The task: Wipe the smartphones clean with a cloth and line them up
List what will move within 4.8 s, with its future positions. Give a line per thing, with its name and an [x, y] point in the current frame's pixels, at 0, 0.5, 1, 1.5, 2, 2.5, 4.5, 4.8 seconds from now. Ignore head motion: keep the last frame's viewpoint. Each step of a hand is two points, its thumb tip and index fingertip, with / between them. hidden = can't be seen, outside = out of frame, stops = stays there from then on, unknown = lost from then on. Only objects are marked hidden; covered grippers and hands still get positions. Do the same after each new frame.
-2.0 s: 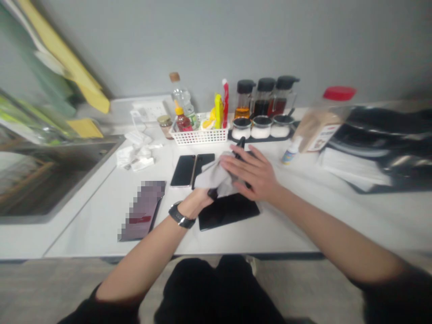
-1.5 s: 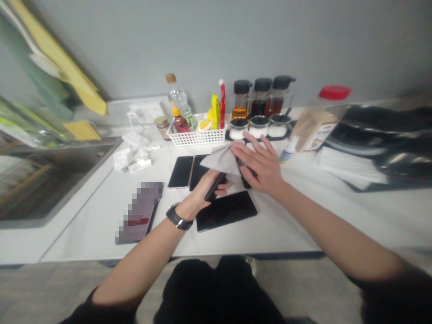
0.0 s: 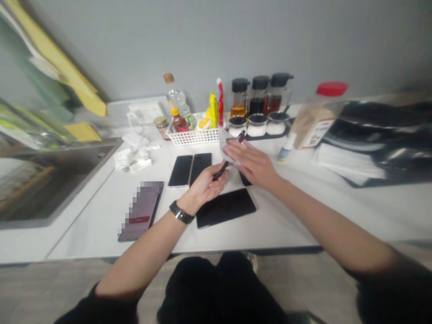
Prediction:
smartphone in dark case: [227, 161] [229, 168] [227, 163] [225, 159] [217, 153] [220, 154] [225, 144] [229, 148]
light grey cleaning cloth: [232, 153] [233, 151] [219, 166] [224, 175] [214, 172] [220, 176] [222, 157] [223, 162]
right hand: [234, 165]/[222, 150] [240, 160]/[227, 146] [228, 175]/[211, 173] [226, 182]/[212, 178] [221, 186]/[207, 182] [219, 194]/[210, 161] [220, 198]/[212, 159] [223, 186]/[213, 160]

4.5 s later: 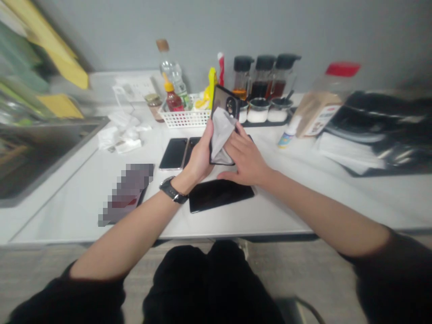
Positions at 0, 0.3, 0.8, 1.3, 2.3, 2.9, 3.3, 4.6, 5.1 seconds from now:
smartphone in dark case: [225, 121] [230, 126] [225, 128] [214, 126] hidden hidden hidden hidden hidden
light grey cleaning cloth: [221, 135] [222, 140] [217, 147] [213, 151] [229, 128] [221, 144] [234, 126] [226, 137] [223, 140]
right hand: [217, 180]/[209, 137] [221, 165]/[211, 139] [220, 167]/[210, 147] [216, 189]/[204, 157] [220, 168]/[214, 133] [219, 179]/[210, 148] [222, 156]/[220, 125] [211, 169]/[218, 143] [211, 173]/[213, 150]

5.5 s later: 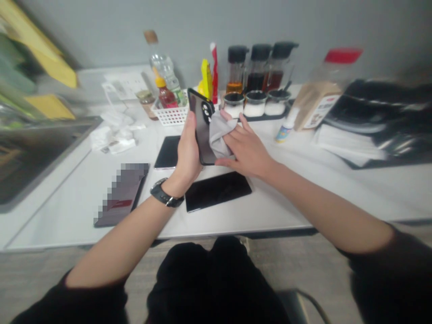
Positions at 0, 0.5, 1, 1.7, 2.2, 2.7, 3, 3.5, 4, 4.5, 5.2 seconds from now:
smartphone in dark case: hidden [207, 131] [217, 130] [203, 129] [209, 133] [219, 144] [225, 151] [227, 151] [227, 151] [226, 152] [216, 139]
light grey cleaning cloth: [221, 133] [203, 157] [218, 174] [208, 168] [215, 172] [215, 169] [226, 148] [228, 140] [230, 139] [229, 141] [222, 149]
right hand: [210, 166]/[208, 133] [209, 186]/[195, 169] [207, 160]/[209, 154] [211, 161]/[206, 162] [208, 165]/[207, 161] [212, 158]/[206, 158] [223, 139]/[216, 140] [223, 135]/[222, 139] [224, 132]/[224, 137] [224, 134]/[224, 139] [218, 144]/[220, 147]

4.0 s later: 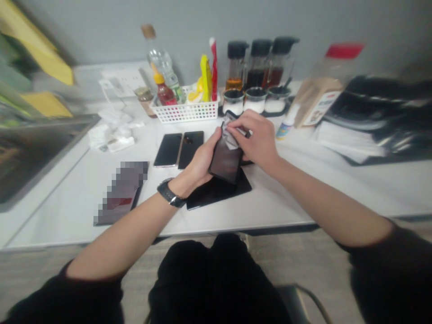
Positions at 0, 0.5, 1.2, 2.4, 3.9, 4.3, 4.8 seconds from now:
smartphone in dark case: [227, 148] [226, 149] [216, 136] [225, 141] [212, 125] [217, 130] [230, 144]
light grey cleaning cloth: [230, 136] [230, 138] [222, 146] [223, 144] [211, 157] [225, 141] [237, 130]
left hand: [219, 127]/[231, 130] [220, 126]/[230, 128] [206, 116]/[217, 114] [217, 121]/[231, 126] [194, 114]/[212, 114] [198, 116]/[215, 116] [221, 125]/[231, 128]
right hand: [224, 129]/[224, 134] [225, 131]/[224, 136] [218, 141]/[220, 144] [221, 137]/[225, 138] [210, 159]/[210, 159] [222, 137]/[222, 139] [234, 122]/[233, 124]

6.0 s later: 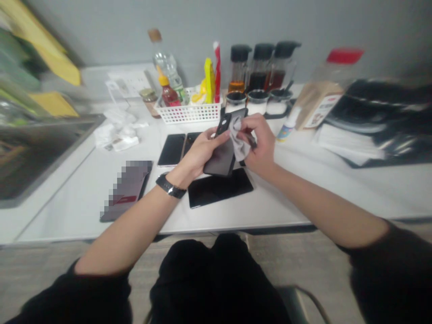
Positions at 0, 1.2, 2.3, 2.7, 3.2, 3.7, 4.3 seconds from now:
smartphone in dark case: [223, 143] [228, 141] [222, 141] [215, 136] [223, 141] [227, 147] [227, 148]
light grey cleaning cloth: [239, 137] [232, 140] [223, 147] [221, 145] [226, 137] [242, 126] [242, 113]
left hand: [232, 127]/[228, 131] [220, 117]/[237, 121] [210, 118]/[230, 124] [203, 116]/[220, 114] [210, 117]/[229, 118] [225, 123]/[241, 126] [226, 123]/[238, 128]
right hand: [240, 128]/[238, 134] [227, 137]/[227, 138] [218, 148]/[218, 148] [217, 146]/[219, 147] [222, 138]/[225, 140] [248, 118]/[245, 121] [249, 113]/[250, 106]

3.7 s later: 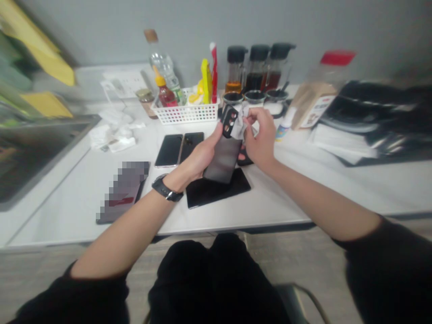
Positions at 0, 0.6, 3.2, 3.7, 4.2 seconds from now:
smartphone in dark case: [225, 147] [225, 148] hidden hidden [224, 126]
light grey cleaning cloth: [240, 126] [240, 113] [215, 168] [208, 151] [212, 166]
right hand: [245, 118]/[243, 121] [247, 113]/[247, 106] [228, 158]/[209, 145] [223, 156]/[208, 135] [218, 162]/[203, 138]

